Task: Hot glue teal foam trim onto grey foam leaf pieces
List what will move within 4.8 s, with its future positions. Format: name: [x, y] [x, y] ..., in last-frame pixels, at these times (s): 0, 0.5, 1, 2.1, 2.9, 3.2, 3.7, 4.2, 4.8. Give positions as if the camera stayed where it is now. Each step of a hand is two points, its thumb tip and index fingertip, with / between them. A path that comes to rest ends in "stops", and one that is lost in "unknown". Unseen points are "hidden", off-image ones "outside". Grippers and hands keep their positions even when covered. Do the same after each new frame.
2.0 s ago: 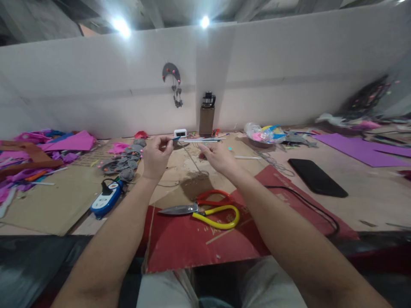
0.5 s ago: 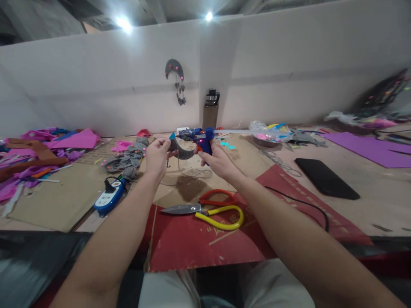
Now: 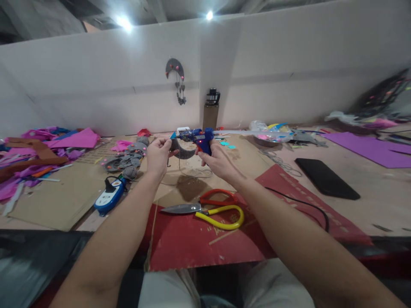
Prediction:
grey foam crescent with teal tip: [182, 152] [183, 152] [183, 149] [193, 158] [197, 164] [198, 165] [198, 164] [199, 163] [198, 161]
blue hot glue gun: [203, 139] [212, 135] hidden [237, 153] stops
thin twine string: [179, 169] [179, 170] [181, 169] [186, 178] stops
left hand: [173, 139]/[171, 141] [173, 138]/[171, 141] [179, 142]/[180, 142] [190, 146]/[189, 147] [195, 147]/[193, 149] [195, 147]/[194, 150] [195, 148]/[192, 147] [196, 147]/[197, 147] [198, 151]/[197, 149]
right hand: [199, 152]/[198, 148] [208, 148]/[207, 143] unknown

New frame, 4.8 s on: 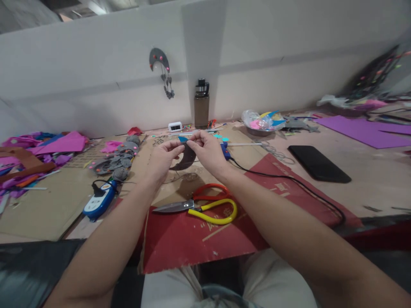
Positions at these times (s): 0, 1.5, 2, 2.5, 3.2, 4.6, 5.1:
grey foam crescent with teal tip: [187, 157] [114, 124] [153, 132] [178, 146] [185, 153] [171, 146] [167, 146]
thin twine string: [177, 175] [165, 128] [180, 143] [191, 169] [195, 170] [185, 136] [179, 139]
left hand: [186, 147]/[186, 145] [94, 129]/[96, 128] [144, 127]/[144, 129] [180, 141]/[180, 143] [181, 143]/[180, 142] [167, 139]/[167, 140] [164, 138]/[164, 140]
right hand: [188, 141]/[190, 142] [229, 134]/[223, 143] [195, 150]/[197, 152] [182, 146]/[185, 147] [188, 140]/[191, 144] [193, 139]/[194, 139] [188, 143]/[195, 150]

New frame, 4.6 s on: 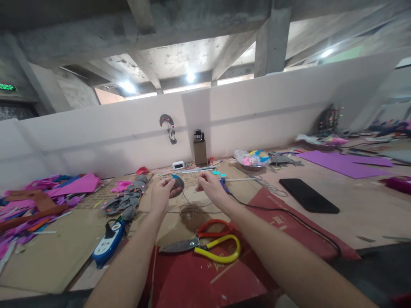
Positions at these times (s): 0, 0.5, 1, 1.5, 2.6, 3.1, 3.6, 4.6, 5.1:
blue hot glue gun: [223, 182] [223, 182] [223, 182] [213, 182] [190, 178] [189, 179] [191, 178] [203, 176] [215, 189]
thin twine string: [191, 175] [186, 178] [184, 202] [185, 202] [186, 198] [185, 198] [186, 198] [186, 199] [190, 200]
right hand: [198, 178]/[198, 178] [193, 181]/[199, 188] [215, 180]/[217, 180] [215, 186]/[216, 185] [197, 186]/[194, 179] [196, 187]/[193, 179] [197, 185]/[193, 172] [205, 184]/[204, 181] [189, 184]/[194, 180]

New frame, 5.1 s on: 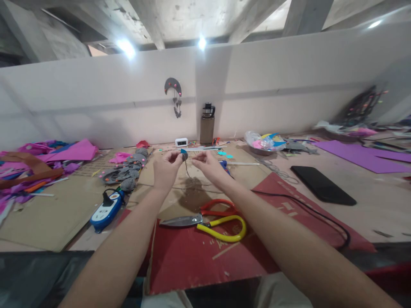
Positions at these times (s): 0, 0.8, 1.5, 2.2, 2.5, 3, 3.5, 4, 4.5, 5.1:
grey foam crescent with teal tip: [184, 158] [191, 161] [193, 162] [194, 163] [195, 163] [195, 164] [193, 165] [192, 164] [194, 164] [193, 160]
thin twine string: [193, 177] [202, 181] [204, 181] [206, 183] [205, 183] [205, 184] [204, 183] [203, 185] stops

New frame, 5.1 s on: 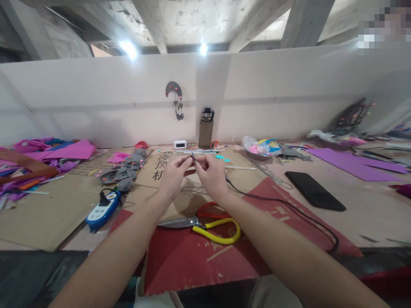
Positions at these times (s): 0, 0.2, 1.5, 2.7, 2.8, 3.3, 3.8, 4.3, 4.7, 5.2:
grey foam crescent with teal tip: [191, 163] [190, 159] [190, 162] [169, 158] [169, 158] [176, 162] [177, 165] stops
blue hot glue gun: [225, 174] [225, 174] [225, 174] [225, 174] [225, 174] [218, 161] [213, 163] [199, 163] [199, 163] [200, 160]
thin twine string: [198, 187] [198, 188] [194, 188] [183, 182] [183, 181] [181, 183] [180, 185] stops
left hand: [195, 158]/[197, 159] [196, 160]/[197, 160] [191, 156]/[188, 155] [159, 151]/[157, 151] [159, 151]/[157, 151] [167, 154]/[165, 153] [169, 155]/[167, 156] [174, 155]/[172, 156] stops
right hand: [196, 163]/[195, 163] [194, 164]/[192, 163] [194, 164]/[190, 157] [216, 161]/[220, 166] [217, 170]/[223, 173] [217, 168]/[219, 167] [199, 166]/[200, 162] [193, 169]/[193, 167] [192, 168]/[194, 169] [194, 167]/[197, 168]

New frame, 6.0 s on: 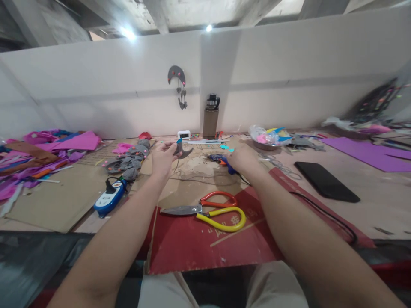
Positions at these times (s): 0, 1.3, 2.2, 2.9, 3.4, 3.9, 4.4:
grey foam crescent with teal tip: [181, 152] [193, 157] [194, 157] [196, 155] [198, 162] stops
blue hot glue gun: [222, 160] [233, 160] stops
thin twine string: [180, 173] [209, 174] [212, 175] [212, 174] [211, 177] stops
left hand: [178, 143]/[176, 144] [191, 148]/[189, 150] [194, 150]/[192, 150] [198, 153]/[191, 151] [197, 152]/[189, 150] [198, 155]/[191, 150] [197, 152]/[195, 151]
right hand: [223, 154]/[227, 158] [199, 147]/[198, 149] [198, 151]/[202, 155] [198, 148]/[200, 152] [198, 149]/[198, 153] [196, 150]/[195, 152] [197, 150]/[195, 151]

